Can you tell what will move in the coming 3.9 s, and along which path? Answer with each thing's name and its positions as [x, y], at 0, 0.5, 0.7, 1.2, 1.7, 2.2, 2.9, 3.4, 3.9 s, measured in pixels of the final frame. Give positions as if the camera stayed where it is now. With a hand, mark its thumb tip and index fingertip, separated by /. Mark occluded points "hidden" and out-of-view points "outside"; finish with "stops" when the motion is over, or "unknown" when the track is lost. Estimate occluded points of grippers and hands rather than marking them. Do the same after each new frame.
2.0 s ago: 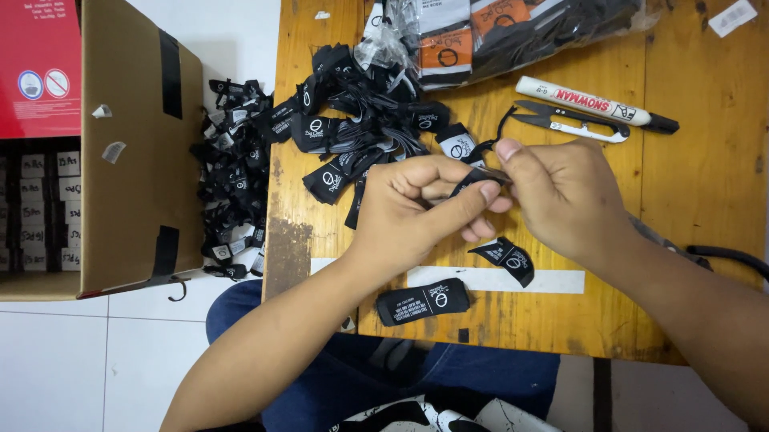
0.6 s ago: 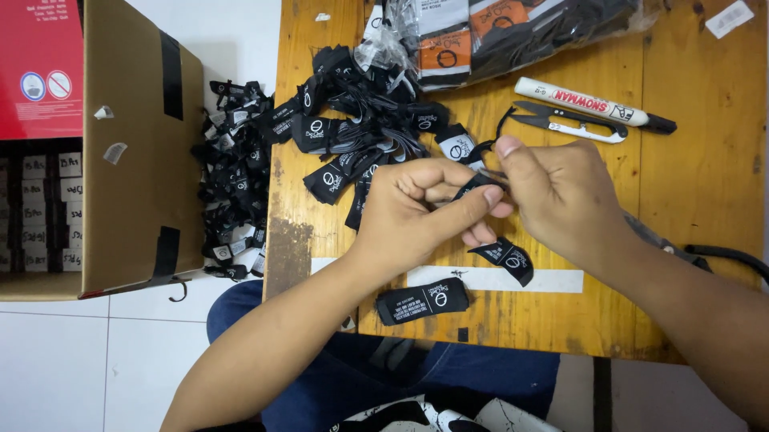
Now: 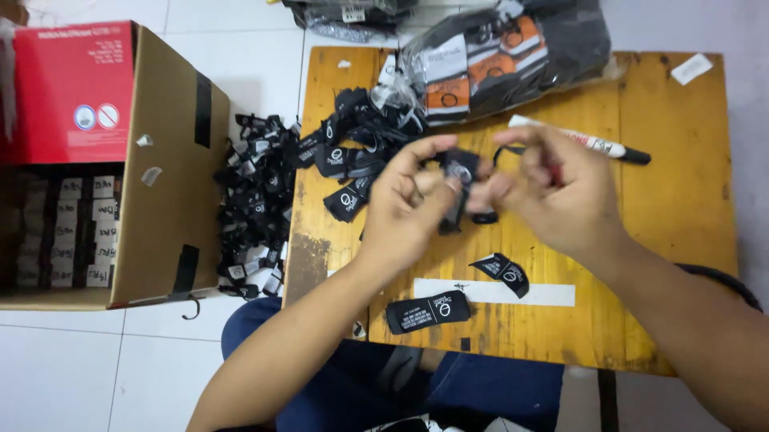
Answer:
black fabric label with white logo: [457, 190] [473, 211] [479, 204] [470, 196] [457, 187] [454, 183] [454, 187] [458, 201] [468, 189]
red thread snips: [550, 170] [542, 172] [583, 132] [559, 159] [566, 149] [508, 176] [499, 177] [534, 169] [529, 175]
left hand: [461, 186]/[460, 145] [478, 208]/[476, 148] [478, 208]/[481, 153] [469, 200]/[470, 146] [473, 189]/[460, 141] [473, 181]/[469, 164] [469, 189]/[454, 141] [476, 203]/[452, 127] [458, 171]/[446, 154]
right hand: [491, 188]/[496, 148] [480, 177]/[480, 162] [546, 129]/[520, 143] [496, 165]/[498, 155] [507, 146]/[505, 145] [520, 143]/[501, 212] [511, 149]/[509, 216] [490, 191]/[484, 174] [484, 200]/[486, 192]

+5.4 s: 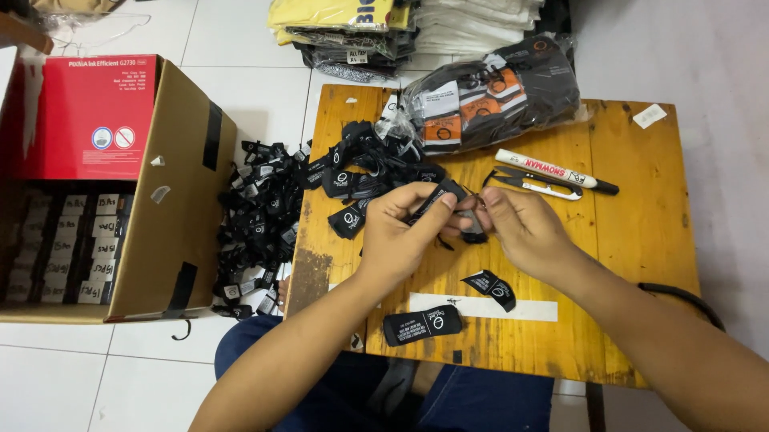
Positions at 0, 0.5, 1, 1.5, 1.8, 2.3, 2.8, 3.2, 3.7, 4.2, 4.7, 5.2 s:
black fabric label with white logo: [435, 199] [435, 200] [436, 200] [435, 199] [435, 199] [435, 198] [434, 200] [435, 200] [435, 200] [436, 199] [448, 207] [441, 199]
red thread snips: [481, 199] [478, 199] [478, 199] [480, 200] [479, 199] [481, 200] [481, 200] [478, 200] [478, 200] [520, 197] [535, 189] [538, 178]
left hand: [455, 197]/[461, 195] [455, 198]/[462, 195] [456, 200]/[461, 195] [456, 199]/[463, 195] [457, 197]/[463, 195] [456, 197]/[463, 194] [456, 198]/[463, 195] [459, 199]/[463, 198] [458, 200]/[462, 198] [457, 199]/[461, 199] [473, 208]/[476, 209] [459, 199]/[465, 198]
right hand: [491, 184]/[484, 229] [487, 185]/[489, 235] [486, 183]/[495, 238] [490, 183]/[495, 239] [488, 181]/[498, 239] [488, 183]/[494, 239] [490, 181]/[493, 238] [485, 182]/[498, 241] [486, 180]/[493, 240] [477, 201]/[478, 202] [481, 201]/[483, 191] [508, 181]/[495, 189]

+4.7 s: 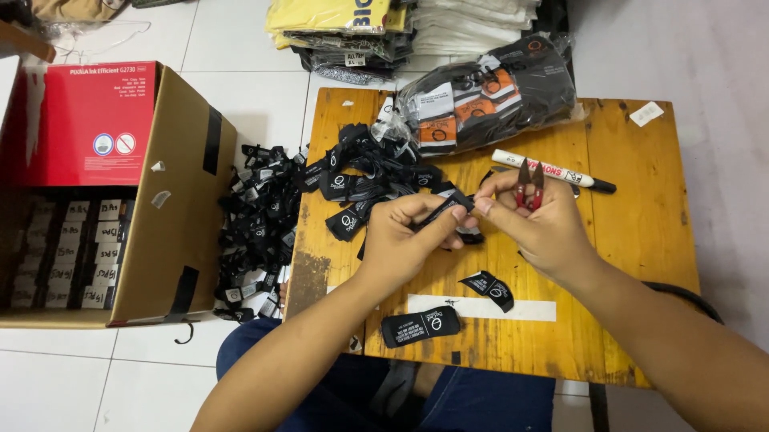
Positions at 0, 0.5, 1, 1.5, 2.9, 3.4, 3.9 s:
black fabric label with white logo: [442, 209] [435, 200] [432, 198] [432, 199] [453, 198] [421, 179] [455, 195]
red thread snips: [529, 190] [531, 178] [479, 203] [478, 203] [523, 190] [510, 245] [528, 196]
curled black fabric label with white logo: [490, 289] [490, 289] [490, 289] [490, 289] [490, 289] [470, 274] [472, 242]
left hand: [466, 209]/[469, 210] [453, 200]/[458, 200] [450, 196]/[454, 195] [450, 197]/[454, 195] [462, 202]/[467, 205] [422, 184]/[424, 174] [452, 210]/[457, 191]
right hand: [474, 202]/[477, 192] [502, 182]/[489, 190] [482, 181]/[479, 235] [482, 181]/[481, 239] [473, 198]/[476, 187] [473, 261]/[464, 252] [479, 207]/[486, 188]

